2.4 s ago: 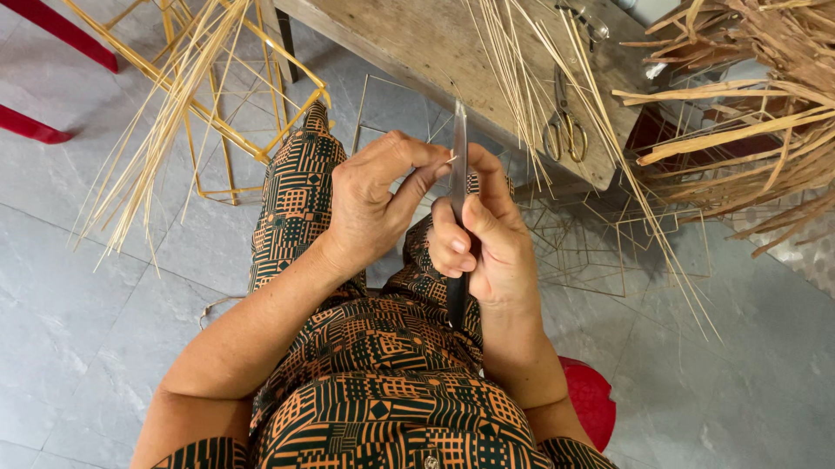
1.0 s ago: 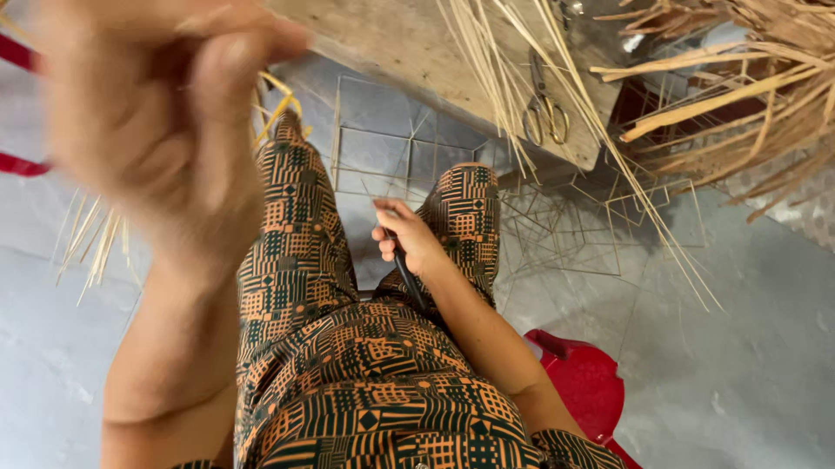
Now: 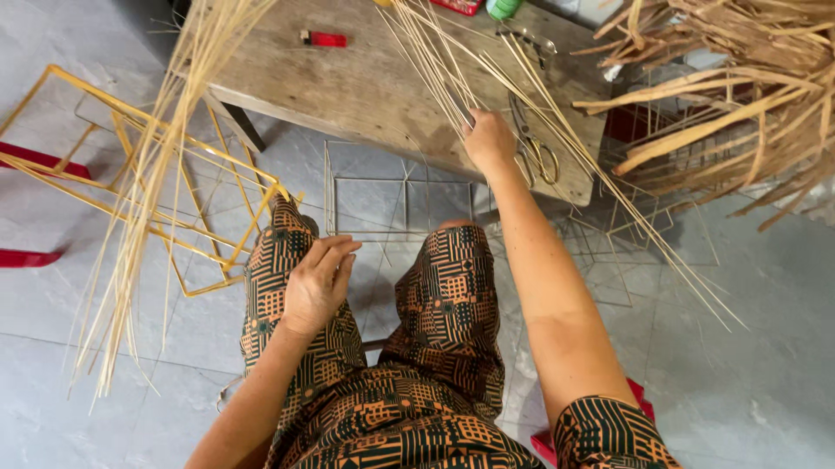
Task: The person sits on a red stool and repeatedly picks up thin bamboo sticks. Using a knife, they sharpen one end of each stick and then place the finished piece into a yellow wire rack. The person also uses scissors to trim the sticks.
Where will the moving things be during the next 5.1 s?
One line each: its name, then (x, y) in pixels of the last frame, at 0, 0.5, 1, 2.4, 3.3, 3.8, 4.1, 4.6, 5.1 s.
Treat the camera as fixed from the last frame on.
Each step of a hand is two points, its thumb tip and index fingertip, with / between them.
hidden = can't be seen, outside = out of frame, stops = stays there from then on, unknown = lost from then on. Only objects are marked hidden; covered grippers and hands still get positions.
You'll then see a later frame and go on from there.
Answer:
black-handled knife: (463, 115) (458, 195) (482, 187) (497, 209) (496, 207) (502, 202) (505, 203) (495, 238) (454, 301)
left hand: (349, 256)/(355, 244) (356, 249)/(359, 238) (401, 234)/(406, 237) (403, 270)/(385, 274) (396, 277)/(380, 283) (405, 274)/(392, 283) (408, 268)/(396, 278) (382, 222)/(379, 228) (380, 216)/(386, 221)
right hand: (463, 122)/(471, 107) (443, 202)/(435, 203) (458, 209)/(444, 209) (473, 231)/(456, 227) (476, 223)/(458, 223) (479, 224)/(461, 219) (482, 219)/(465, 215) (475, 241)/(466, 240) (439, 304)/(430, 310)

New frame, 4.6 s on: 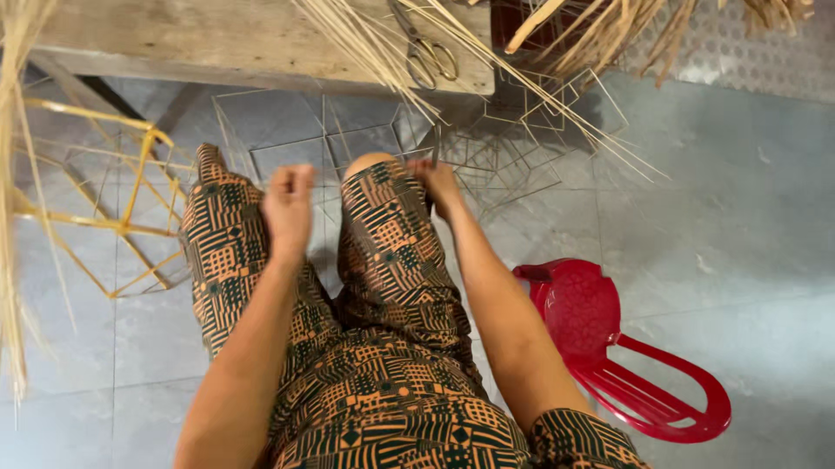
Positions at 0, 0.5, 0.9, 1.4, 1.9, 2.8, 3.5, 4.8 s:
black-handled knife: (434, 159) (419, 235) (418, 228) (346, 44) (360, 48) stops
small bunch of long bamboo sticks: (522, 81) (522, 81) (522, 81) (522, 81) (522, 81) (539, 76) (575, 77) (379, 8)
left hand: (306, 171)/(308, 179) (297, 163)/(307, 167) (308, 164)/(318, 168) (319, 165)/(326, 168) (318, 164)/(324, 166) (323, 167)/(327, 170) (309, 170)/(311, 169) (345, 172)/(357, 171)
right hand: (415, 167)/(407, 169) (405, 243)/(398, 251) (408, 244)/(401, 247) (355, 66)/(358, 38) (498, 64)/(495, 63) (566, 86)/(554, 83) (623, 126)/(615, 117) (348, 118)/(334, 97)

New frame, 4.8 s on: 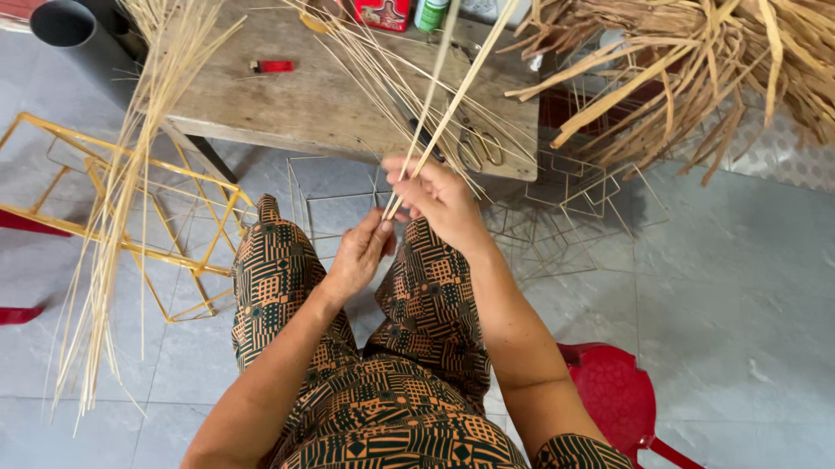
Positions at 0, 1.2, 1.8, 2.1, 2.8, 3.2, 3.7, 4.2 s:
small bunch of long bamboo sticks: (450, 104) (358, 87) (386, 113) (379, 142) (377, 102) (363, 120) (402, 178) (480, 190)
left hand: (391, 221)/(400, 222) (320, 205)/(325, 189) (361, 249)/(378, 249) (363, 264)/(379, 261) (356, 248)/(375, 250) (350, 259)/(365, 257) (355, 270)/(352, 250) (173, 246)/(152, 244)
right hand: (404, 177)/(394, 160) (371, 132)/(369, 139) (393, 154)/(398, 118) (419, 94)/(417, 83) (367, 203)/(370, 208) (395, 245)/(383, 223) (403, 226)/(396, 232) (431, 222)/(423, 224)

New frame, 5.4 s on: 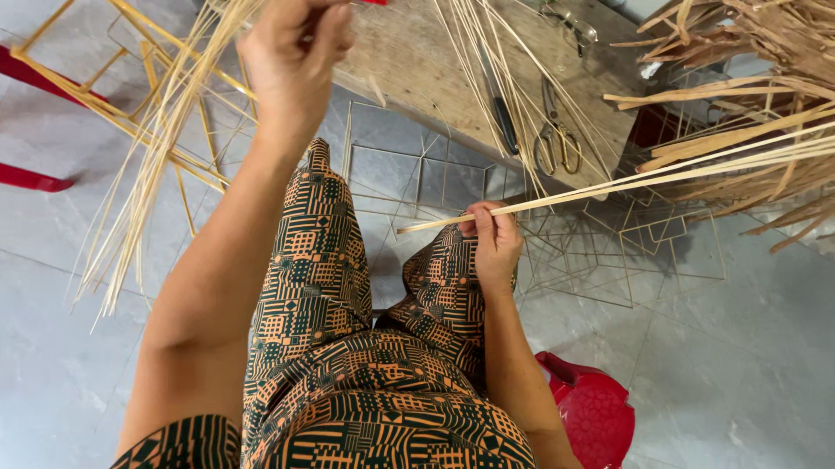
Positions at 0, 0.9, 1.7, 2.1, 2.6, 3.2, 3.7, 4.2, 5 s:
small bunch of long bamboo sticks: (626, 182) (635, 169) (565, 40) (532, 39) (536, 38) (450, 113) (434, 138) (430, 155) (422, 141)
thin bamboo stick: (359, 59) (432, 107) hidden hidden hidden hidden hidden hidden hidden
left hand: (343, 7)/(344, 6) (457, 52)/(460, 53) (501, 75)/(501, 68) (484, 71)/(480, 70) (514, 21)/(522, 10) (542, 30)/(555, 54) (509, 55)/(528, 56) (510, 82)/(522, 45) outside
right hand: (481, 208)/(473, 209) (524, 180)/(513, 177) (520, 55)/(513, 52) (494, 54)/(493, 52) (487, 66)/(479, 69) (316, 252)/(307, 257) (310, 276)/(300, 277) stops

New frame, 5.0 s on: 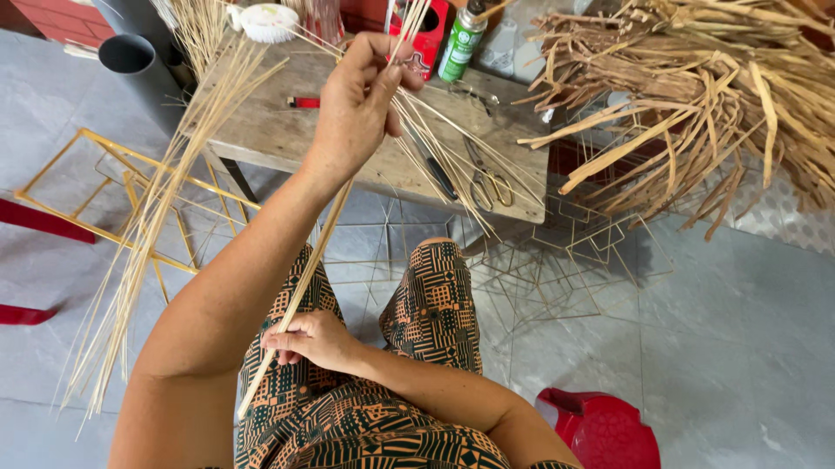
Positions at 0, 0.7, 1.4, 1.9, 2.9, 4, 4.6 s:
small bunch of long bamboo sticks: (342, 195) (319, 180) (406, 203) (395, 220) (396, 204) (417, 207) (409, 212)
left hand: (397, 69)/(406, 52) (388, 52)/(399, 19) (361, 257)/(375, 231) (347, 279)/(362, 260) (354, 252)/(367, 254) (364, 268)/(372, 266) (364, 267)/(372, 265)
right hand: (272, 340)/(265, 344) (310, 292)/(299, 291) (429, 172)/(407, 160) (395, 199)/(381, 205) (374, 216)/(361, 218) (418, 194)/(400, 195) (414, 202)/(397, 193)

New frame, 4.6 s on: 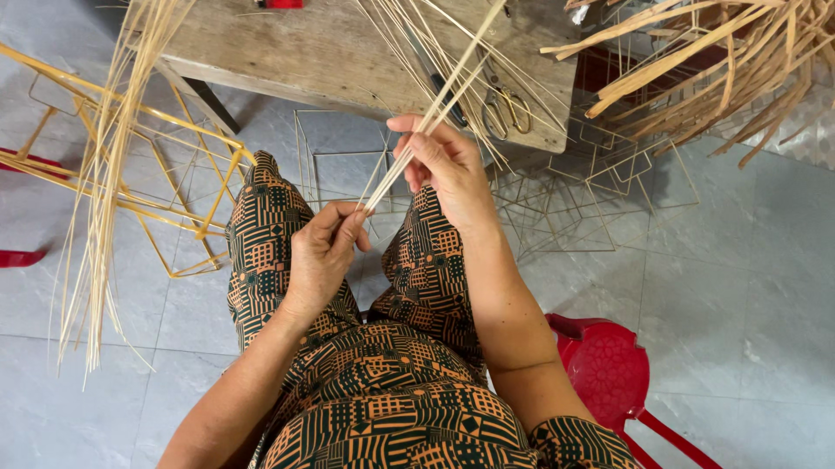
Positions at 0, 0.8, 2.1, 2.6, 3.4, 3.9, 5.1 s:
brass-handled scissors: (498, 94) (498, 94) (530, 99) (550, 117) (557, 123) (547, 131) (540, 136)
small bunch of long bamboo sticks: (411, 150) (387, 136) stops
left hand: (361, 217)/(370, 213) (342, 206)/(349, 204) stops
right hand: (417, 139)/(396, 127) (518, 127)/(515, 122) (529, 138)/(546, 115) (545, 125)/(551, 103) (545, 147)/(557, 129) (536, 150)/(546, 133) (542, 145)/(531, 148)

